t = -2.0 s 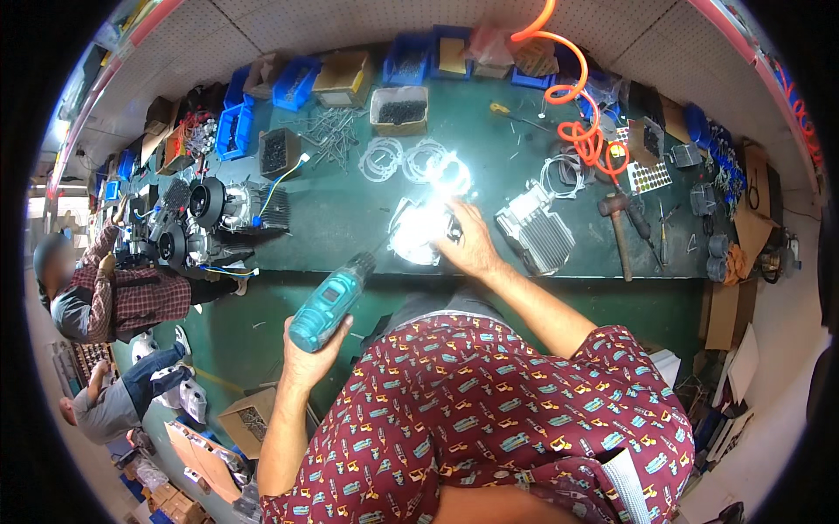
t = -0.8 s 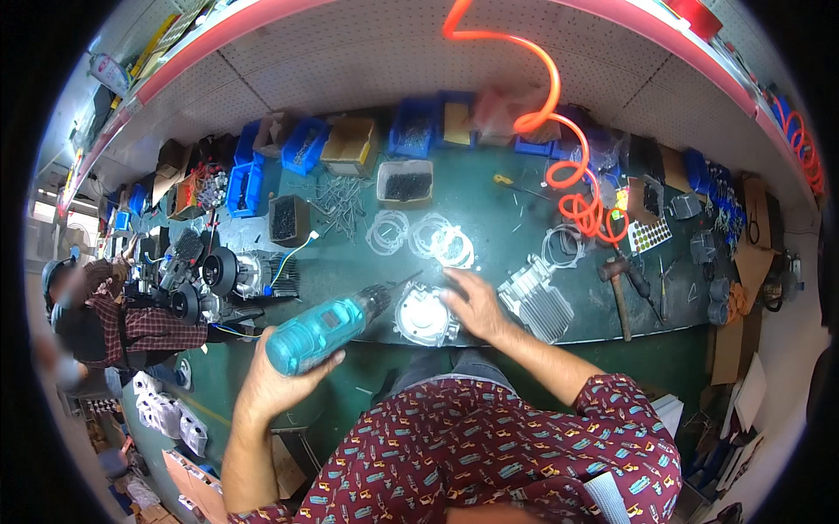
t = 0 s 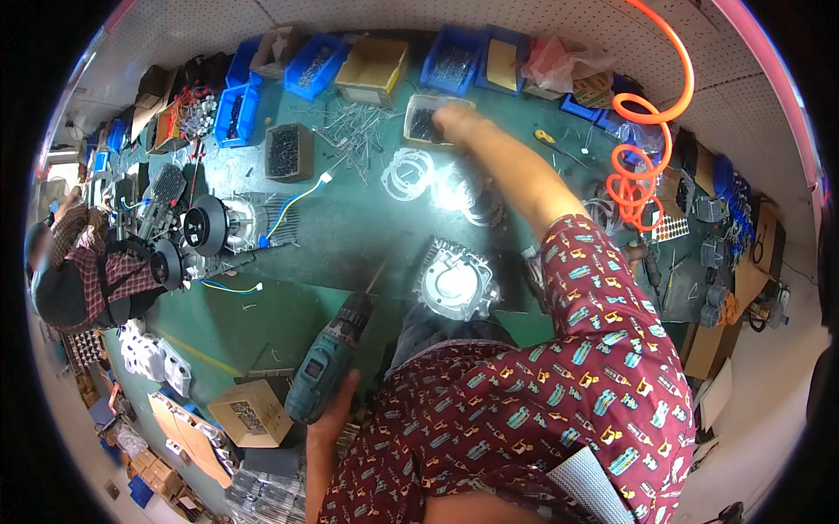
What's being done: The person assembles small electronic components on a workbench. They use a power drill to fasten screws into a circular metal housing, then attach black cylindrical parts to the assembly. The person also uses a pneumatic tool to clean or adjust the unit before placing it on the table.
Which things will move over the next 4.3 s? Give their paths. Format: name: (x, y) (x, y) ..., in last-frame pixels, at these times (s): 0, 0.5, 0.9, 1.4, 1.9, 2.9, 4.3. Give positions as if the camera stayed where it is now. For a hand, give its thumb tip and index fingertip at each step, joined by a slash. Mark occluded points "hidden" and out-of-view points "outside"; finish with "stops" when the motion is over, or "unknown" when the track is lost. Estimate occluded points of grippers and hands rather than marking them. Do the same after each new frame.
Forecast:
teal cordless drill: (325, 363) (329, 333) (346, 337) (335, 356) (373, 362) (390, 343) (350, 332)
black pneumatic screwdriver with orange hose: (652, 269) (652, 269) (652, 269) (652, 269) (652, 269) (652, 269) (628, 274)
round silver metal housing: (456, 282) (456, 282) (456, 282) (456, 282) (450, 276) (438, 268) (352, 266)
small black screw: hidden (465, 201) (500, 234) (472, 287) hidden hidden hidden
left hand: (353, 374)/(341, 358) (359, 349)/(350, 335) (370, 354)/(362, 330) (353, 373)/(346, 351) (380, 376)/(376, 357) (394, 359)/(378, 341) (278, 258)/(279, 247)
right hand: (448, 131)/(443, 128) (478, 194)/(472, 181) (510, 239)/(504, 225) (498, 272)/(499, 247) (474, 282)/(478, 251) (467, 276)/(470, 245) (622, 291)/(638, 286)

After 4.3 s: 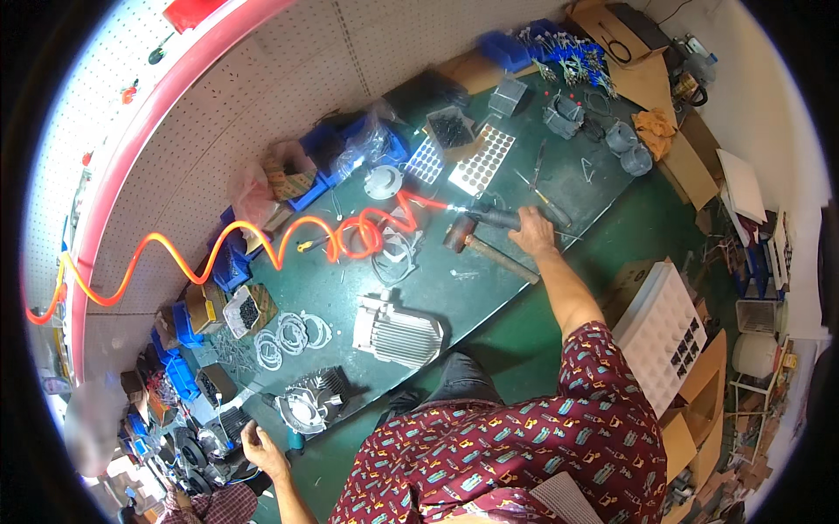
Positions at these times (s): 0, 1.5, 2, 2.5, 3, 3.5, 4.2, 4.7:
black pneumatic screwdriver with orange hose: (498, 217) (229, 425) (231, 417) (236, 392) (234, 462) (249, 471) (261, 459) (242, 468)
round silver metal housing: (308, 405) (329, 374) (325, 378) (324, 378) (322, 382) (320, 384) (319, 389) (315, 390)
left hand: (258, 431)/(254, 424) (233, 400)/(220, 397) (251, 390)/(236, 382) (266, 367)/(256, 366) (259, 429)/(241, 419) (272, 445)/(256, 434) (296, 428)/(283, 428) (266, 438)/(247, 426)
right hand: (513, 232)/(521, 213) (342, 381)/(338, 349) stops

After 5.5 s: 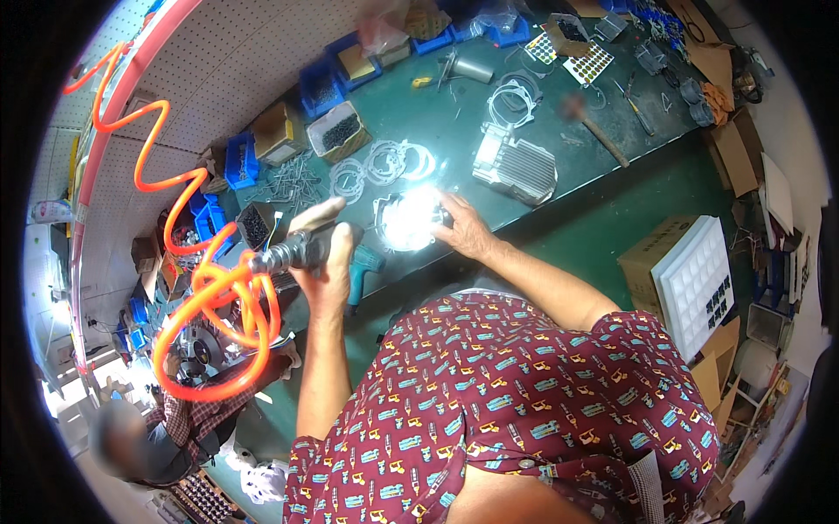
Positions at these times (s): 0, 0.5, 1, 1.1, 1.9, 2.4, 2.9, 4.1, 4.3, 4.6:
black pneumatic screwdriver with orange hose: (307, 249) (324, 229) (318, 265) (330, 265) (395, 238) (352, 265) (401, 84) (538, 104) (553, 96) (557, 77)
left hand: (346, 227)/(328, 207) (361, 215)/(349, 208) (364, 238)/(342, 220) (375, 240)/(353, 224) (430, 232)/(418, 218) (376, 249)/(361, 234) (392, 64)/(391, 58) (520, 92)/(511, 108) (529, 96)/(519, 102) (548, 122)/(541, 126)
right hand: (431, 228)/(432, 189) (432, 232)/(430, 192) (436, 221)/(433, 189) (436, 221)/(432, 190) (434, 224)/(430, 192) (404, 240)/(400, 203) (511, 221)/(518, 204) (683, 201)/(682, 199) (685, 156)/(684, 153) (650, 117)/(644, 115)

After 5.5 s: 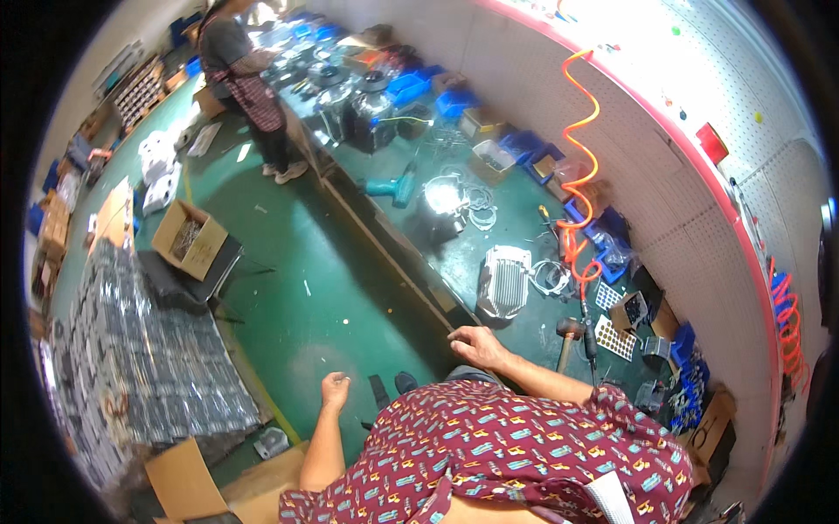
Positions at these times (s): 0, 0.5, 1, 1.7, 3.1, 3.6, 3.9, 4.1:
round silver metal housing: (443, 203) (454, 211) (481, 238) hidden hidden hidden hidden hidden
left hand: (347, 379)/(343, 375) (288, 369)/(291, 369) (263, 288)/(263, 288) (228, 232)/(229, 234) (149, 183)/(149, 187) (145, 161)/(145, 163) (148, 112)/(149, 112) (152, 110)/(153, 110)
right hand: (455, 344)/(453, 336) (453, 221)/(468, 240) (506, 231)/(531, 229) (290, 162)/(293, 160) (171, 116)/(172, 117) (169, 95)/(170, 96) (189, 93)/(193, 94) (194, 92)/(198, 93)

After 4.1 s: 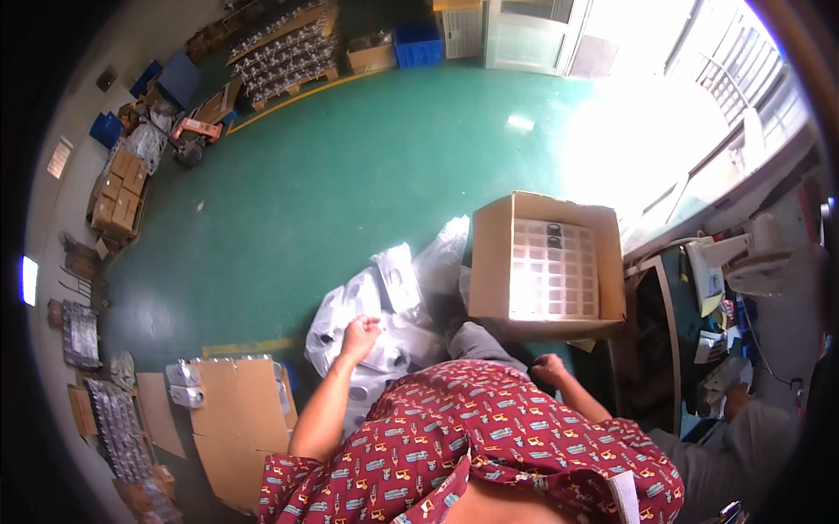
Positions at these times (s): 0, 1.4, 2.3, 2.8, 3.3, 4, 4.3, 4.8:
metal motor unit with black round cap: hidden hidden hidden (281, 24) (283, 24) (290, 30) (278, 36) (261, 45)
metal motor unit with black round cap: hidden hidden hidden (269, 28) (269, 33) (262, 23) (235, 46) (234, 65)
left hand: (374, 329)/(375, 323) (300, 127)/(300, 129) (250, 112)/(250, 116) (257, 58)/(255, 61) (267, 31)/(263, 39) (256, 23)/(261, 25) (232, 45)/(236, 47) (230, 65)/(232, 68)
right hand: (531, 367)/(534, 361) (423, 136)/(427, 138) (316, 55)/(319, 56) (291, 25)/(298, 25) (287, 22)/(291, 22) (296, 24)/(300, 28) (283, 29)/(288, 32) (264, 41)/(270, 43)

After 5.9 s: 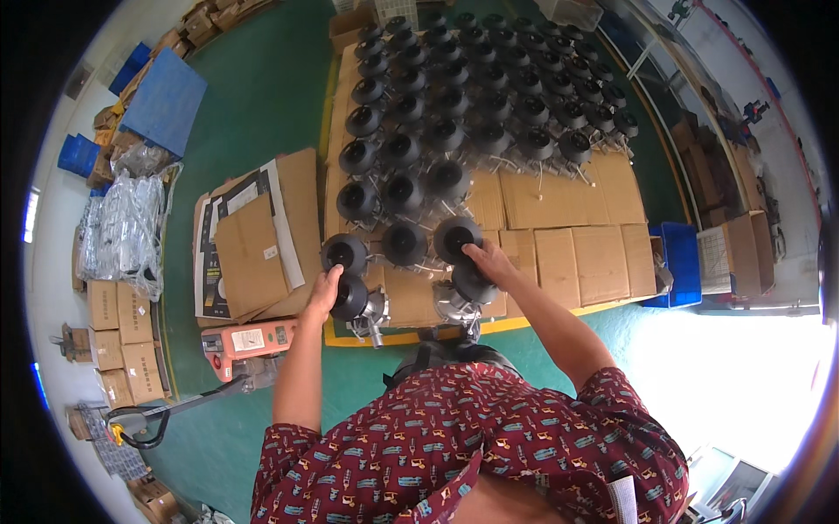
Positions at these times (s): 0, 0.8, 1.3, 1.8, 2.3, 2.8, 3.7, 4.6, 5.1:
metal motor unit with black round cap: (472, 282) (459, 291) (484, 359) (514, 385) (542, 447) (532, 510) outside outside outside
metal motor unit with black round cap: (347, 296) (381, 294) (408, 318) (480, 290) (566, 371) (577, 460) outside outside outside
metal motor unit with black round cap: (343, 254) (354, 254) (409, 272) (526, 274) (617, 374) (612, 480) outside outside outside
metal motor unit with black round cap: (458, 240) (430, 252) (496, 315) (566, 373) (600, 454) outside outside outside outside
metal motor unit with black round cap: (404, 242) (396, 248) (458, 282) (553, 317) (613, 417) (596, 511) outside outside outside
left hand: (341, 264)/(345, 274) (360, 267)/(362, 264) (397, 286)/(405, 284) (500, 262)/(503, 268) (597, 361)/(592, 361) (601, 463)/(594, 464) outside outside outside
right hand: (465, 247)/(472, 256) (449, 262)/(456, 260) (488, 329)/(491, 321) (539, 361)/(545, 354) (569, 444)/(574, 443) (552, 522)/(550, 519) outside outside outside

